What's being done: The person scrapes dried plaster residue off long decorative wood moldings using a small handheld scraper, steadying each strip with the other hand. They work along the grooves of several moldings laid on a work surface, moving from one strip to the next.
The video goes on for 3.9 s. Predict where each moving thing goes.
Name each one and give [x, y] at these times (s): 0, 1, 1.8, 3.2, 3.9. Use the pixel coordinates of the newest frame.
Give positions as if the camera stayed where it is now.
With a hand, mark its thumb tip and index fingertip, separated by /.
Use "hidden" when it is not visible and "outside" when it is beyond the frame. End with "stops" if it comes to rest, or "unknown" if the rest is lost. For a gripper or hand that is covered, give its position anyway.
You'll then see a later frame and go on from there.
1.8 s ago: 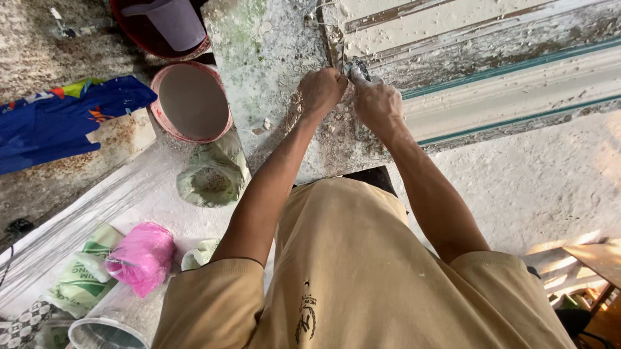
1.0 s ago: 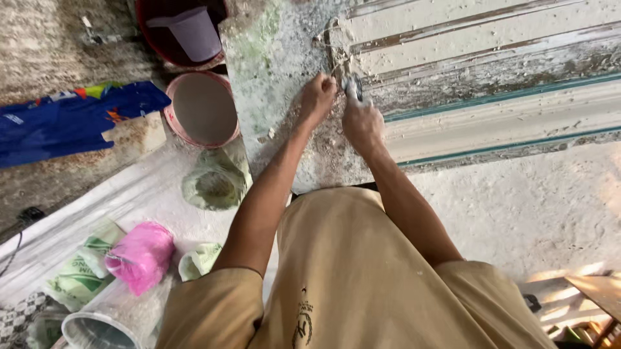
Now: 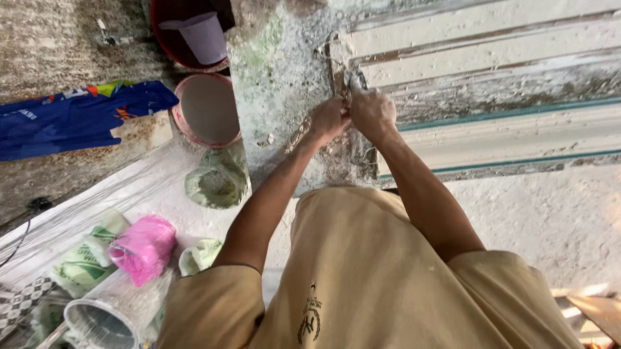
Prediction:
small red-handled scraper: [358, 82] [344, 87] [346, 103] [378, 83] [351, 89]
left hand: [350, 117]/[348, 112] [365, 41]/[354, 47] [331, 59]/[322, 70] [334, 69]/[331, 80] [344, 36]/[336, 42]
right hand: [354, 100]/[356, 74] [342, 93]/[341, 69] [347, 112]/[345, 100] [367, 83]/[364, 76] [348, 90]/[347, 68]

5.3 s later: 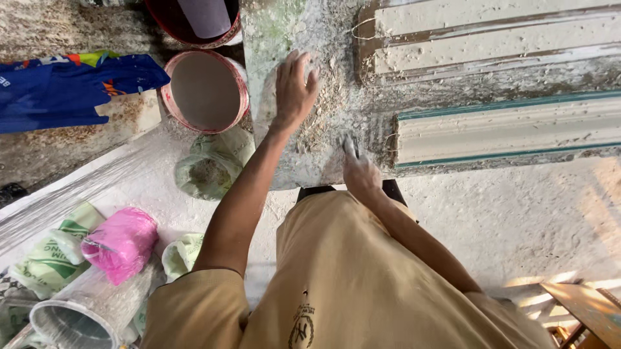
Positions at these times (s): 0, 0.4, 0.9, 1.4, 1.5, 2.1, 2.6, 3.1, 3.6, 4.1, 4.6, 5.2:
small red-handled scraper: [353, 150] [349, 145] [353, 158] [357, 129] [375, 141] [526, 94] [540, 236] outside outside outside outside outside
left hand: [323, 68]/[316, 51] [314, 94]/[314, 72] [310, 111]/[311, 90] [294, 120]/[293, 111] [292, 123]/[288, 124] [350, 123]/[344, 115] [559, 151]/[557, 140] outside outside outside outside outside
right hand: [346, 148]/[346, 122] [344, 141]/[343, 119] [347, 153]/[346, 133] [352, 126]/[360, 108] [376, 126]/[379, 120] [572, 70]/[552, 70] [549, 221]/[541, 225] outside outside outside outside outside

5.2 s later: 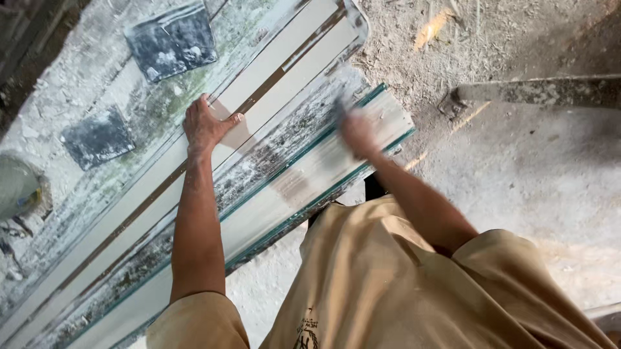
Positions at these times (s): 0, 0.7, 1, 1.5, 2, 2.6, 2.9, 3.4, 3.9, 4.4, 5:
small red-handled scraper: [344, 114] [348, 126] [349, 125] [352, 118] [385, 81] [381, 43] outside [372, 62] [369, 22] [366, 30] [360, 18]
left hand: [245, 116]/[207, 87] [363, 71]/[323, 24] [373, 81]/[330, 22] [375, 70]/[332, 16] [364, 77]/[314, 35] [357, 90]/[315, 43] [362, 79]/[318, 29] [337, 53]/[293, 20] [341, 89]/[288, 51] [342, 93]/[291, 53] [337, 90]/[285, 48]
right hand: [346, 101]/[345, 72] [355, 81]/[356, 78] [353, 83]/[350, 81] [362, 63]/[356, 62] [364, 59]/[356, 58] [351, 23]/[342, 27] outside [364, 64]/[360, 43] [356, 33]/[360, 33] [351, 22]/[355, 11] [340, 12]/[338, 10]

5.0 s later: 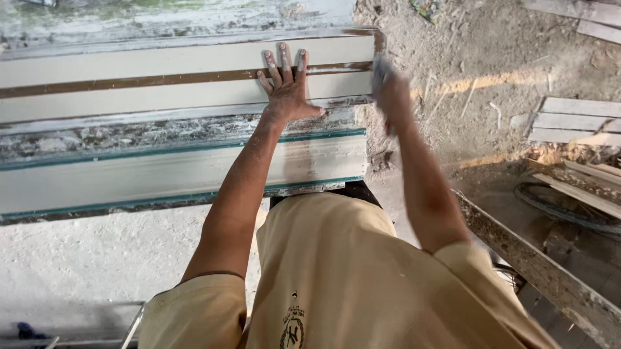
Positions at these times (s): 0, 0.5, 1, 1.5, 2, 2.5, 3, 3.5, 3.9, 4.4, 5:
small red-handled scraper: [381, 78] [379, 92] [389, 53] [312, 27] outside outside [399, 21] [324, 12] [389, 19] [358, 13] [311, 10]
left hand: [326, 115]/[305, 46] [325, 113]/[304, 43] [299, 76]/[262, 28] [257, 86]/[194, 53] [259, 83]/[194, 47] [261, 87]/[199, 51] [262, 89]/[199, 53] [262, 85]/[200, 48] [263, 84]/[200, 46] [263, 80]/[201, 40] [264, 72]/[194, 36]
right hand: [371, 62]/[370, 57] [368, 94]/[372, 85] [370, 44]/[376, 35] [297, 36]/[309, 26] outside outside [384, 24]/[384, 19] [323, 24]/[310, 19] [372, 29]/[365, 7] [344, 24]/[328, 6] [295, 22]/[282, 7]

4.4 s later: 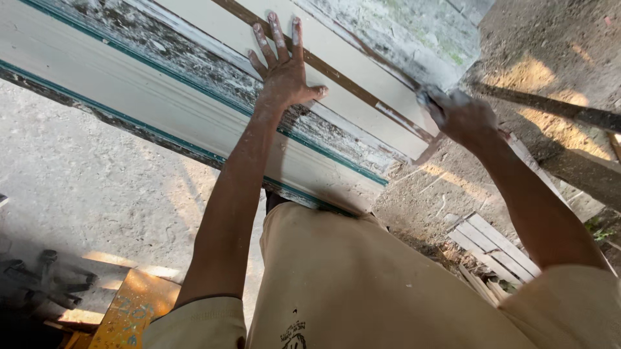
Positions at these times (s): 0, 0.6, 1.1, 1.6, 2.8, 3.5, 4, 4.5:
small red-handled scraper: [437, 103] [409, 75] outside [357, 23] outside outside outside outside
left hand: [322, 92]/[296, 19] [330, 87]/[296, 14] [330, 83]/[289, 9] [341, 89]/[308, 18] outside outside outside outside
right hand: [421, 102]/[418, 78] [392, 75]/[386, 51] outside [339, 24]/[347, 12] outside outside outside outside

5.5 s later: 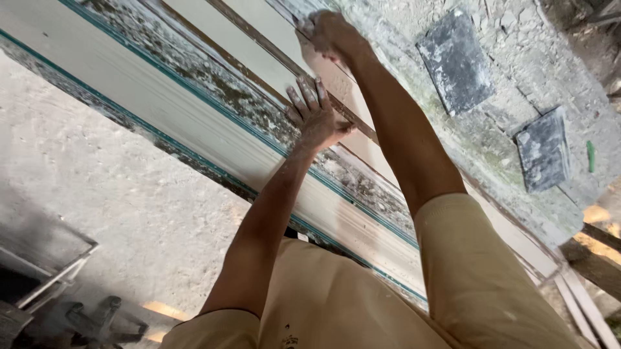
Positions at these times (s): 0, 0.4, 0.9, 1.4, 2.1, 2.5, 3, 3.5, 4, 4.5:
small red-handled scraper: [309, 26] [435, 170] [431, 197] [456, 166] [288, 27] [503, 219] [454, 253] [515, 285] [501, 273] [524, 285]
left hand: [359, 129]/[315, 80] [313, 41]/outside [312, 46]/outside [307, 102]/[257, 58] [309, 104]/[258, 62] [298, 102]/[246, 58] [318, 165]/[304, 166] [393, 225]/[377, 205] [396, 223]/[379, 203] [402, 223]/[388, 202]
right hand: [308, 30]/[311, 27] [405, 175]/[439, 162] [408, 208]/[438, 186] [447, 170]/[451, 162] [286, 31]/[292, 30] [502, 213]/[498, 203] [445, 260]/[461, 255] [507, 281]/[494, 262] [496, 275]/[485, 257] [514, 286]/[514, 273]

